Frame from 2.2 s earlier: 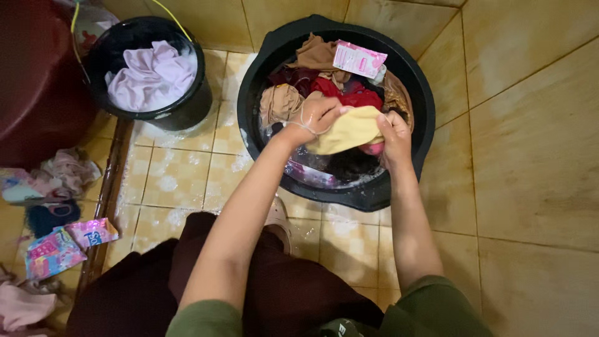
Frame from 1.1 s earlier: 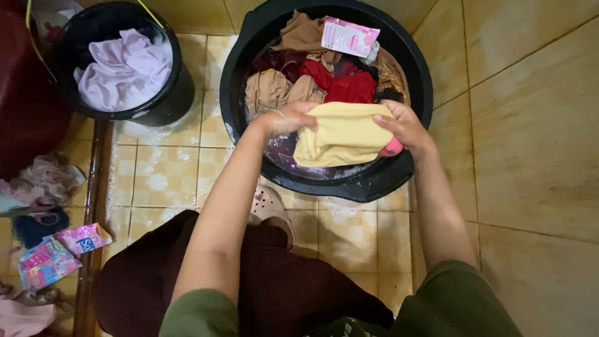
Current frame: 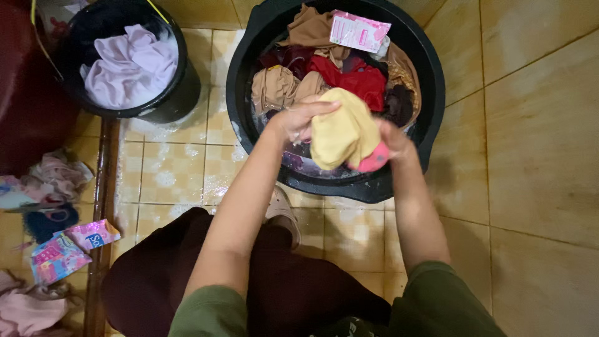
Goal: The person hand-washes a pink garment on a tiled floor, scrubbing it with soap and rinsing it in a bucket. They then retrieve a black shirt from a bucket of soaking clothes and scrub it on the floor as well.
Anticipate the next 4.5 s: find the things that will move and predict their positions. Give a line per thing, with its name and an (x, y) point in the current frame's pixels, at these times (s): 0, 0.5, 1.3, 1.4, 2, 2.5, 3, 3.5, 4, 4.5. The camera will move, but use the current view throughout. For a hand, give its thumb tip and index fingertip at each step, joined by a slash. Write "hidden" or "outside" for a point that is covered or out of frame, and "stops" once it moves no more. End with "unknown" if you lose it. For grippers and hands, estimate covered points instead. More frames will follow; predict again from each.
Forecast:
yellow garment with pink trim: (344, 131) (360, 120) (329, 93) (336, 90) (338, 98) (320, 106) (314, 114) (309, 120) (303, 123) (307, 138)
pink detergent sachet: (305, 166) (305, 166) (305, 166) (305, 166) (305, 166) (305, 166) (305, 166) (305, 166) (318, 164) (297, 124)
left hand: (337, 104)/(346, 106) (319, 78)/(326, 72) (300, 63)/(281, 38) (295, 66)/(273, 38) (291, 72)/(265, 54) (282, 99)/(290, 101) (300, 160)/(307, 142) (309, 159)/(309, 147) (319, 162)/(322, 143) (285, 133)/(285, 129)
right hand: (379, 127)/(355, 117) (402, 110)/(372, 96) (361, 137)/(351, 117) (383, 129)/(369, 116) (391, 119)/(375, 110) (374, 117)/(369, 108) (336, 148)/(328, 128) (322, 161)/(319, 138) (323, 163)/(318, 149) (343, 175)/(346, 154)

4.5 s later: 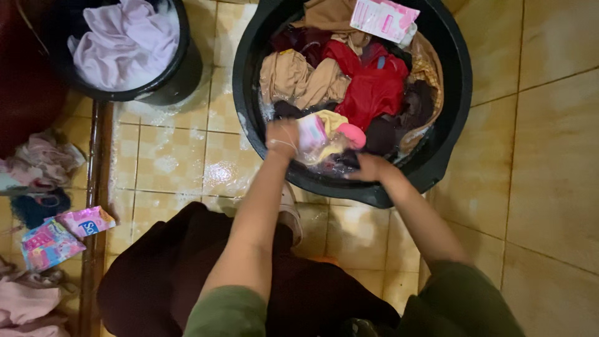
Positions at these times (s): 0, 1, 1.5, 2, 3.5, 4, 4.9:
black buttoned shirt: (379, 138) (412, 95) (491, 64) (353, 106) (147, 212) (159, 212) (160, 210)
pink detergent sachet: (312, 134) (271, 66) stops
left hand: (292, 134)/(291, 129) (382, 153)/(348, 116) (359, 70)/(340, 57) (354, 42)/(350, 7) (94, 253)/(81, 252) (155, 264)/(148, 264) (116, 277)/(120, 280)
right hand: (350, 180)/(354, 157) (505, 25)/(472, 37) outside (362, 128)/(391, 95) (177, 178)/(178, 164) (229, 161)/(221, 148) (252, 153)/(246, 140)

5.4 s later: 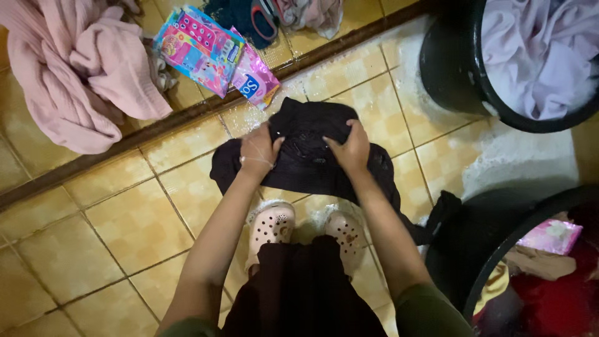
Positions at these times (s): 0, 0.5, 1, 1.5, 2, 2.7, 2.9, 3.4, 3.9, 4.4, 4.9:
black buttoned shirt: (307, 153) (330, 133) (328, 132) (327, 144) (310, 141) (301, 141) (302, 141) (269, 164) (263, 168) (264, 162) (247, 169)
left hand: (285, 141)/(268, 125) (281, 124)/(269, 98) (308, 182)/(290, 129) (303, 191)/(289, 132) (277, 185)/(276, 121) (297, 204)/(303, 184) (223, 200)/(231, 190) (157, 219)/(161, 214) (336, 200)/(345, 180) (286, 114)/(289, 103) (294, 175)/(299, 168)
right hand: (326, 138)/(349, 121) (410, 115)/(435, 97) (388, 149)/(399, 145) (401, 169)/(432, 161) (372, 168)/(375, 167) (419, 145)/(417, 144) (478, 164)/(474, 146) (415, 189)/(415, 189) (467, 186)/(449, 176) (455, 178)/(447, 175) (426, 161)/(434, 162)

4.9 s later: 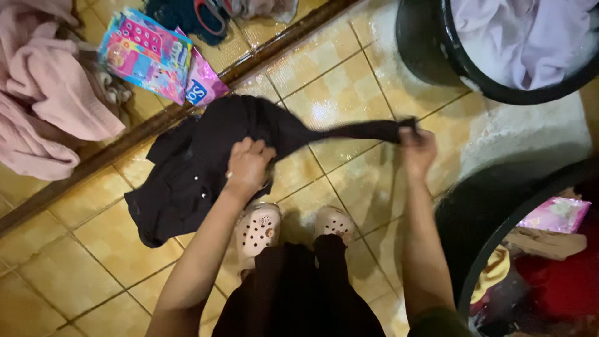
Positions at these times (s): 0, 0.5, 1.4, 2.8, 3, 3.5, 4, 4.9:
black buttoned shirt: (215, 164) (212, 166) (213, 172) (216, 163) (227, 152) (208, 166) (211, 168) (202, 176)
left hand: (266, 164)/(270, 156) (301, 165)/(299, 129) (289, 177)/(265, 146) (181, 172)/(170, 162) (194, 191)/(198, 186) (303, 182)/(306, 154) (303, 169)/(307, 142) (299, 177)/(297, 137)
right hand: (408, 131)/(417, 131) (416, 179)/(414, 158) (451, 206)/(476, 190) (433, 121)/(429, 119) (468, 123)/(468, 117) (427, 130)/(433, 131) (358, 134)/(363, 135) (423, 120)/(426, 123)

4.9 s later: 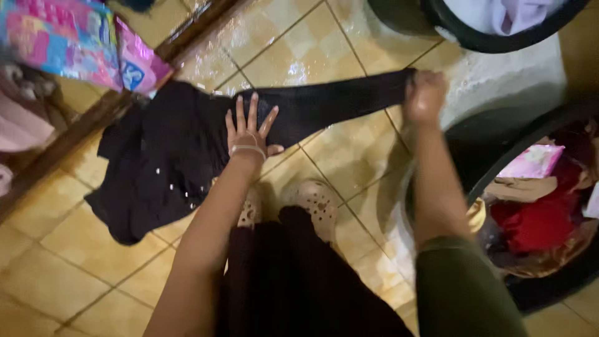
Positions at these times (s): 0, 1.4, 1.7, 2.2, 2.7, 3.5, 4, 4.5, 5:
black buttoned shirt: (178, 157) (188, 163) (183, 161) (176, 158) (173, 150) (171, 142) (179, 145) (169, 145) (168, 139)
left hand: (283, 150)/(277, 107) (287, 152)/(280, 108) (287, 151)/(280, 107) (284, 138)/(275, 99) (267, 130)/(264, 125) (237, 151)/(233, 139) (280, 143)/(279, 122) (272, 108)/(272, 106) (263, 130)/(262, 124)
right hand: (411, 78)/(414, 82) (386, 85)/(389, 88) (331, 130)/(333, 131) (445, 81)/(435, 86) (444, 60)/(442, 58) (458, 73)/(473, 77) (404, 99)/(415, 96) (408, 86)/(414, 91) (438, 76)/(447, 77)

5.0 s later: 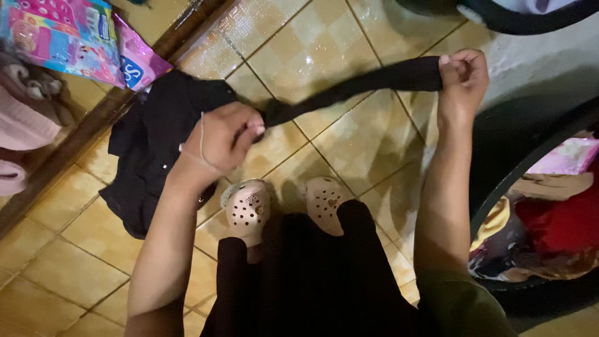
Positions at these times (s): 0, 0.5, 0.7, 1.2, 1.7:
black buttoned shirt: (167, 145) (165, 149) (167, 143) (181, 147) (169, 157)
left hand: (258, 131)/(256, 125) (231, 118)/(228, 115) (222, 147)/(222, 138) (294, 107)/(293, 91) (280, 87)/(278, 83)
right hand: (442, 61)/(452, 61) (451, 73)/(461, 79) (454, 70)/(470, 72) (377, 84)/(393, 77) (403, 88)/(403, 91)

